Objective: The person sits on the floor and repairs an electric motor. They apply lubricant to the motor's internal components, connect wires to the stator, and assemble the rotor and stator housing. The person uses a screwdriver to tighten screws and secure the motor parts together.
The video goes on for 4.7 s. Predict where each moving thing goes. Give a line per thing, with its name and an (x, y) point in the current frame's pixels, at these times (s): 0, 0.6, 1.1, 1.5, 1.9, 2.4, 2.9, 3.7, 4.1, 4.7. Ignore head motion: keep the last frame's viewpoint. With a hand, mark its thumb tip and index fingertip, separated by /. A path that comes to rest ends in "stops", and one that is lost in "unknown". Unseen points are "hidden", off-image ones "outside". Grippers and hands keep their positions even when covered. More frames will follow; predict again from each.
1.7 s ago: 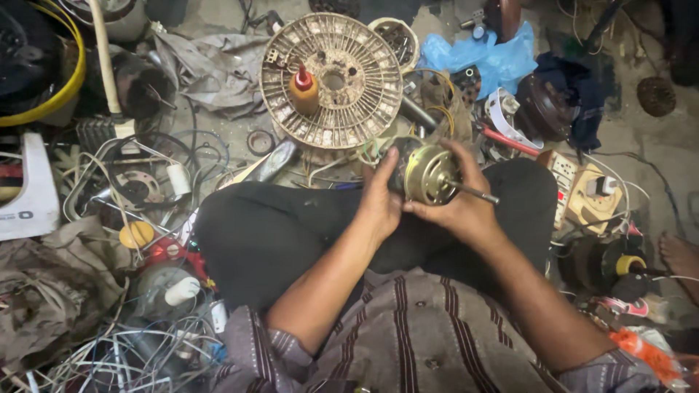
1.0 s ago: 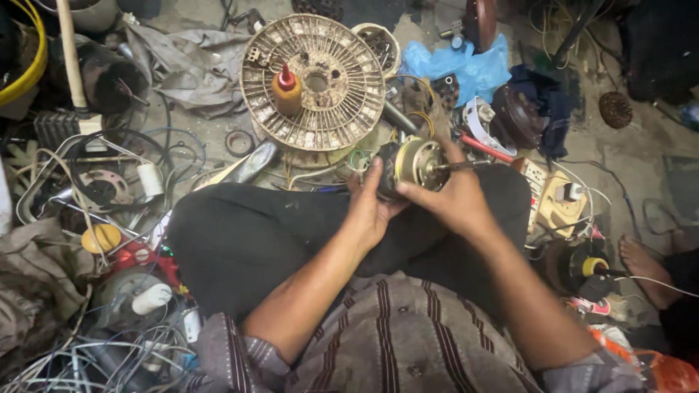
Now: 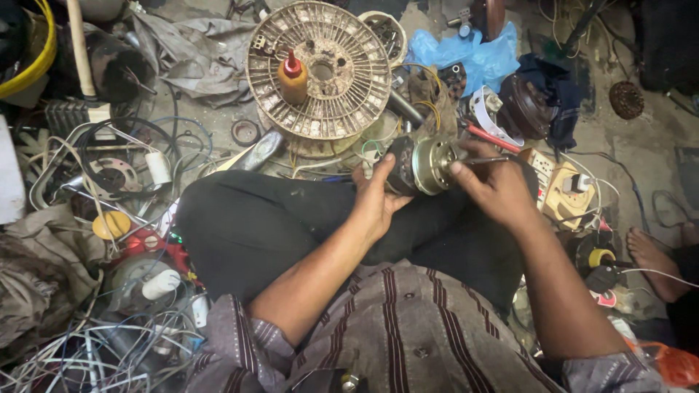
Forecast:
electric motor with shaft: (411, 166) (412, 165) (415, 165) (414, 166) (418, 163) (419, 164) (385, 166) (386, 164) (401, 156) (437, 131)
round metal motor end cover: (436, 165) (436, 164) (444, 171) (443, 172) (449, 171) (446, 176) (356, 177) (378, 149) (406, 140) (469, 93)
left hand: (389, 158)/(364, 158) (389, 157)/(367, 153) (394, 161)/(366, 151) (395, 161)/(370, 150) (401, 166)/(364, 146) (398, 164)/(372, 137) (373, 168)/(395, 167) (359, 155)/(394, 159) (364, 151)/(398, 156) (405, 167)/(404, 130)
right hand: (451, 173)/(461, 148) (450, 197)/(458, 136) (428, 204)/(454, 135) (431, 200)/(447, 141) (436, 190)/(456, 147) (429, 203)/(462, 148) (411, 220)/(455, 150) (399, 198)/(405, 129) (397, 193)/(410, 128) (440, 160)/(444, 106)

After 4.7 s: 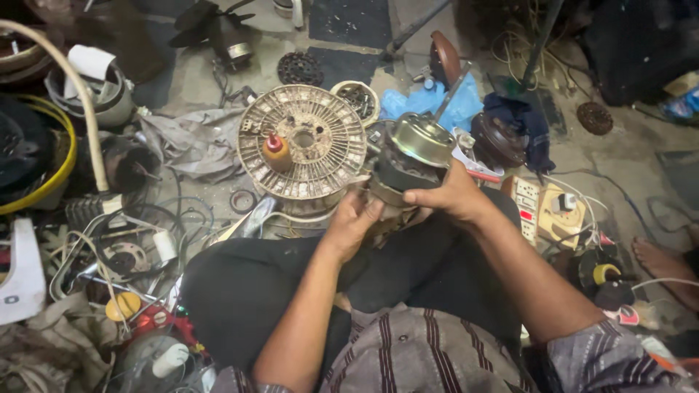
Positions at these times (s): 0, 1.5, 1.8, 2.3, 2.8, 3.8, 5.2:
electric motor with shaft: (404, 175) (393, 198) (396, 196) (401, 193) (397, 197) (384, 195) (374, 198)
round metal motor end cover: (423, 140) (415, 165) (417, 164) (447, 116) (436, 136) (408, 154) (382, 124)
left hand: (382, 210)/(378, 177) (410, 228)/(387, 184) (411, 227)/(384, 179) (410, 224)/(381, 177) (406, 231)/(381, 185) (401, 218)/(361, 178) (392, 227)/(347, 184)
right hand: (408, 199)/(406, 152) (414, 204)/(404, 141) (411, 194)/(412, 139) (438, 132)/(440, 100) (419, 170)/(438, 118) (404, 170)/(421, 133) (396, 97)/(388, 108)

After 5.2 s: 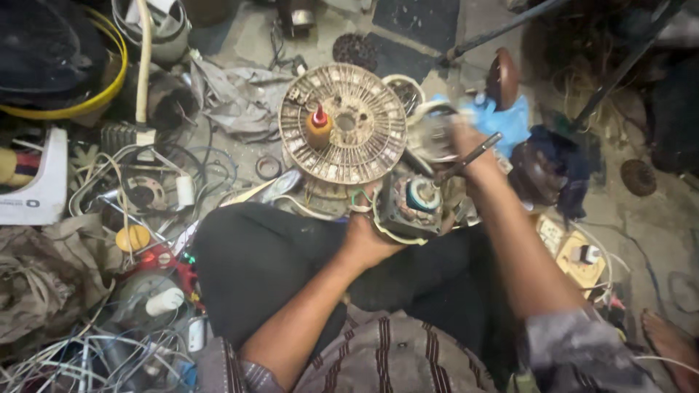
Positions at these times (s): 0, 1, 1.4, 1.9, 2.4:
round metal motor end cover: (436, 133) (380, 138) stops
left hand: (421, 238)/(388, 183) (410, 230)/(384, 182) (412, 230)/(384, 184) (416, 234)/(389, 186) (418, 230)/(390, 185)
right hand: (460, 109)/(446, 119) (448, 201)/(446, 192) (439, 200)/(439, 192) (454, 186)/(450, 160) (448, 173)/(465, 173)

